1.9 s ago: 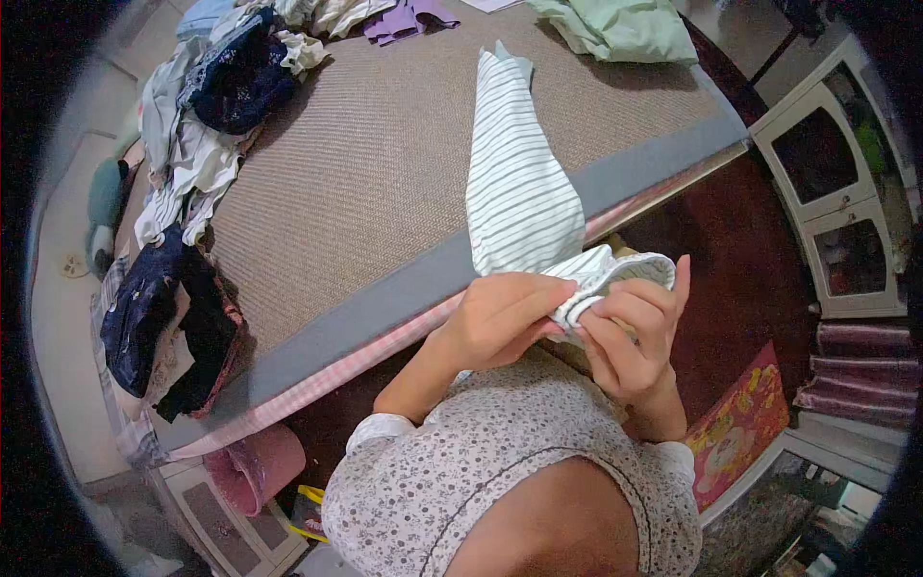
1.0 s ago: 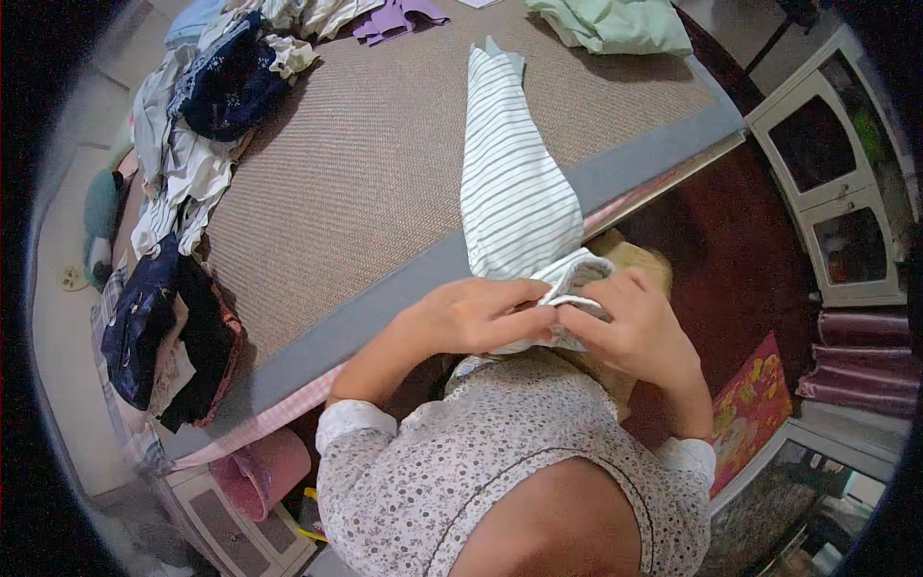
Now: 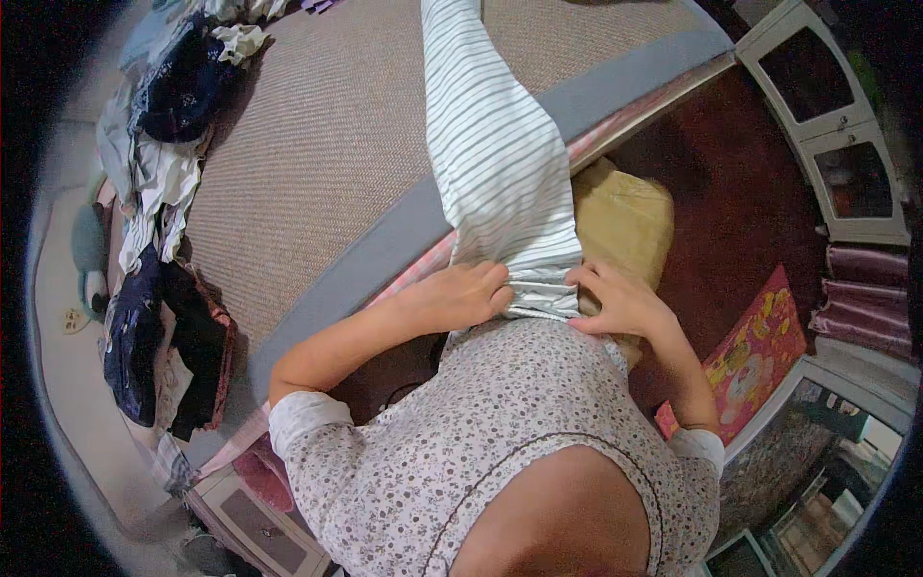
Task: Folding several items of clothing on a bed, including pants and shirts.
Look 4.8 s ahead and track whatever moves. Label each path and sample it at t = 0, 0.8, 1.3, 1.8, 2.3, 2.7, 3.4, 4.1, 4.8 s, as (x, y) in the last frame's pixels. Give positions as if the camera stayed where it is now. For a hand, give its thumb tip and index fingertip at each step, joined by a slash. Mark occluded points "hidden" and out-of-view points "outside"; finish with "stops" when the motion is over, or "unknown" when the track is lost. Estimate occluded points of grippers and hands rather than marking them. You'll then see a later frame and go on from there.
white striped pants: (500, 162) (532, 172) (528, 80) (549, 110) (549, 121) (543, 125) (528, 106) (547, 180) (551, 211)
left hand: (494, 306)/(489, 295) (595, 59)/(585, 26) (562, 170)/(568, 147) (550, 221)/(557, 197) (539, 227)/(555, 204) (539, 228)/(558, 204) (559, 206)/(568, 181) (495, 370)/(501, 354) (598, 398)/(620, 362)
right hand: (577, 322)/(571, 280) (711, 171)/(731, 71) (664, 257)/(692, 220) (659, 286)/(673, 268) (651, 339)/(665, 281) (658, 301)/(666, 275) (625, 221)/(643, 202) (639, 415)/(634, 382) (645, 446)/(617, 384)

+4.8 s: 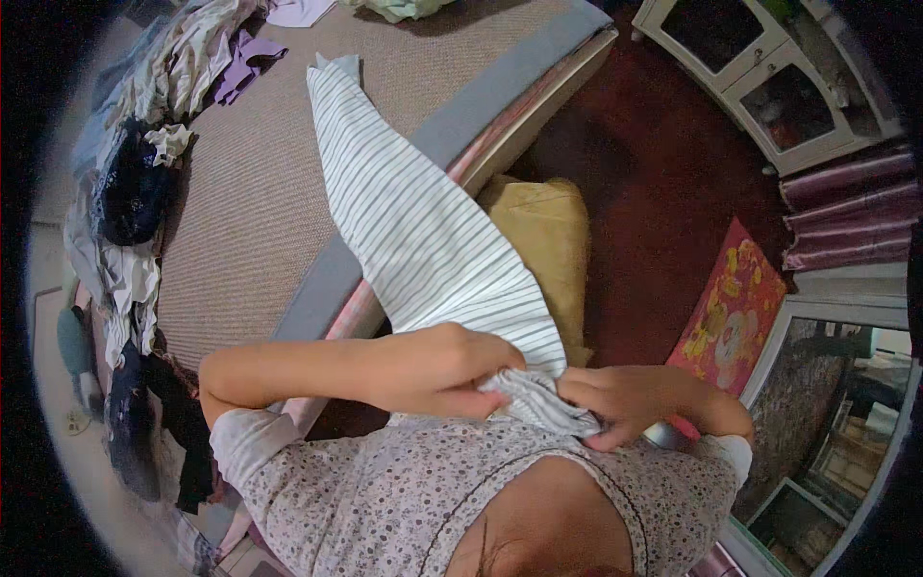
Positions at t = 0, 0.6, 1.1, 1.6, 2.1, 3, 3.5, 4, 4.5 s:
white striped pants: (433, 252) (419, 220) (404, 219) (410, 221) (406, 212) (409, 220) (395, 230) (270, 39) (116, 70)
left hand: (498, 411)/(519, 374) (467, 357)/(479, 316) (428, 379)/(472, 361) (417, 371)/(459, 366) (414, 349)/(464, 335) (422, 356)/(448, 331) (411, 434)/(427, 408) unknown
right hand: (591, 445)/(547, 392) (563, 402)/(570, 330) (565, 396)/(569, 364) (564, 373)/(573, 354) (566, 330)/(565, 322) (557, 355)/(583, 340) (536, 417)/(521, 384) unknown

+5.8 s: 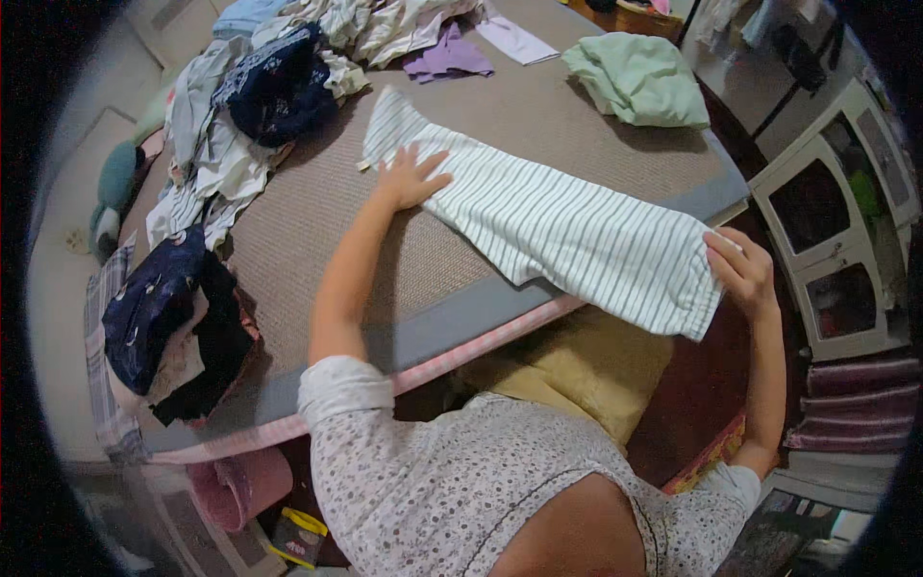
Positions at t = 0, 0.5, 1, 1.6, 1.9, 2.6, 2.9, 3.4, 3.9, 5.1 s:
white striped pants: (545, 219) (477, 219) (481, 191) (478, 187) (489, 188) (514, 186) (521, 185) (454, 185) (467, 222) (487, 217)
left hand: (448, 182)/(437, 155) (310, 324)/(286, 294) (335, 256)/(330, 224) (257, 251)/(258, 249) (340, 202)/(340, 205) (420, 154)/(395, 172) (442, 170)/(414, 160) (275, 207)/(256, 199) (299, 277)/(280, 282) (268, 282)/(261, 285)
right hand: (717, 259)/(717, 251) (638, 136)/(628, 127) (656, 157)/(651, 134) (662, 182)/(672, 175) (667, 184)/(673, 177) (667, 186)/(676, 179) (665, 185)/(673, 179) (669, 185)/(674, 177) (676, 183)/(684, 176) (672, 186)/(679, 189)

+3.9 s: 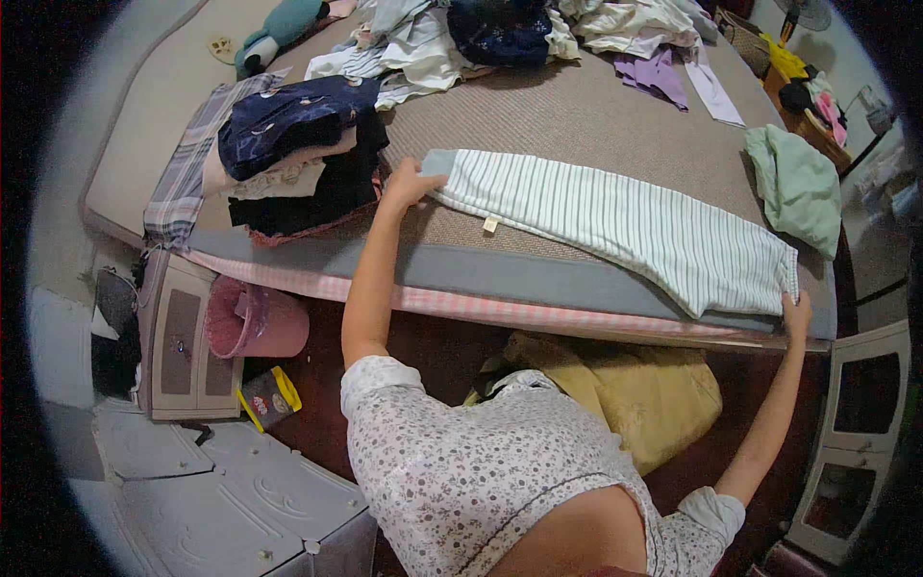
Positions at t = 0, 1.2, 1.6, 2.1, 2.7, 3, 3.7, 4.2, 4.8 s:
white striped pants: (613, 219) (634, 224) (651, 216) (638, 229) (626, 249) (638, 242) (634, 238) (636, 241) (646, 240)
left hand: (442, 179)/(420, 174) (411, 167)/(403, 166) (596, 256)/(608, 230) (498, 234)/(505, 221) (570, 196)/(557, 184) (524, 186)/(514, 172) (447, 175)/(433, 176) (439, 176)/(420, 178) (438, 171)/(420, 175)
right hand: (785, 294)/(794, 292) (782, 294)/(785, 301) (652, 272)/(660, 252) (677, 314)/(681, 302) (599, 197)/(607, 188) (644, 201)/(649, 192) (709, 229)/(719, 228) (725, 245)/(733, 242) (775, 246)/(781, 253)

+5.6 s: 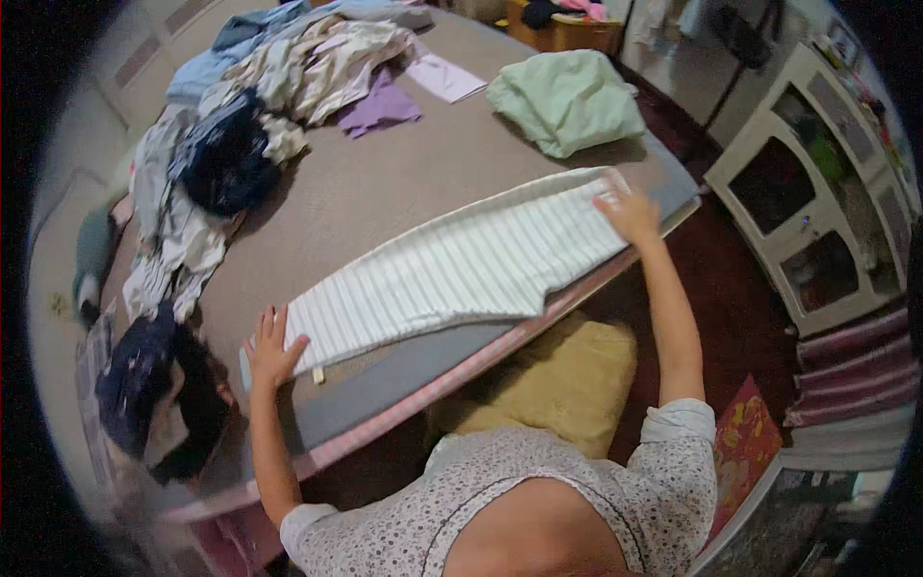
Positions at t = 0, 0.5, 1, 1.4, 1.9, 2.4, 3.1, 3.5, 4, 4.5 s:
white striped pants: (454, 268) (437, 272) (429, 271) (385, 300) (333, 318) (340, 318) (313, 291) (373, 289) (378, 283) (378, 280)
left hand: (305, 341)/(281, 309) (258, 356)/(254, 366) (258, 348)/(261, 344) (257, 354)/(268, 347) (253, 360)/(263, 347) (244, 355)/(262, 346) (226, 323)/(236, 314) (291, 321)/(300, 318) (358, 275)/(334, 240) (384, 286)/(365, 256)
right hand: (599, 202)/(614, 178) (629, 206)/(645, 210) (642, 173)/(629, 173) (539, 132)/(539, 136) (269, 375)/(251, 349) (283, 411)/(263, 379) (435, 233)/(435, 223) (503, 259)/(495, 250) (388, 261)/(376, 229) (365, 266)/(364, 233)

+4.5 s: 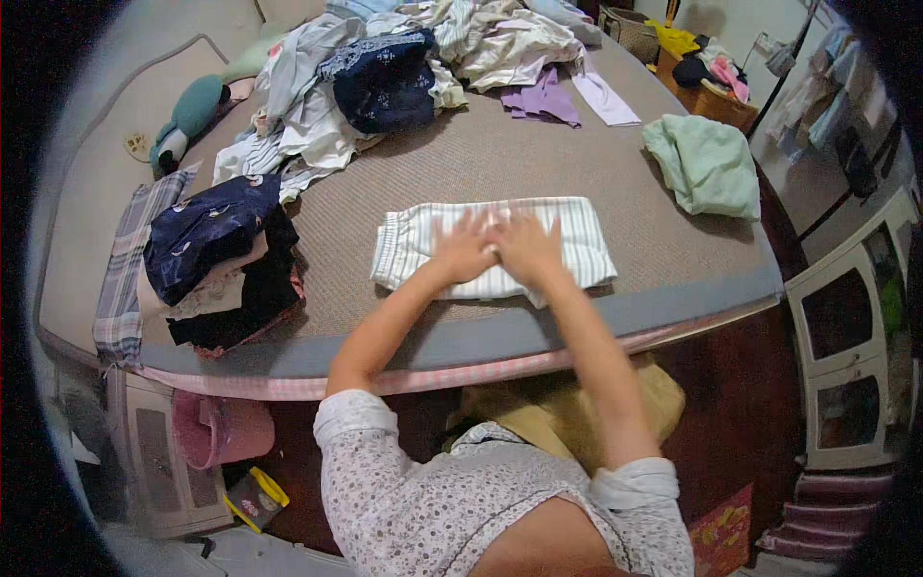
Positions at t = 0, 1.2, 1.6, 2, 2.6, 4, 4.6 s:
white striped pants: (498, 245) (497, 247) (473, 262) (362, 236) (363, 245) (384, 247) (442, 256)
left hand: (501, 253)/(490, 220) (464, 255)/(452, 228) (480, 166)/(511, 208) (349, 209)/(364, 207) (344, 226)/(335, 225) (354, 250)/(336, 249) (513, 190)/(495, 204)
right hand: (496, 227)/(503, 199) (627, 231)/(593, 228) (566, 208)/(514, 194) (383, 233)/(379, 202) (335, 274)/(345, 237) (451, 300)/(459, 256) (563, 262)/(572, 242)

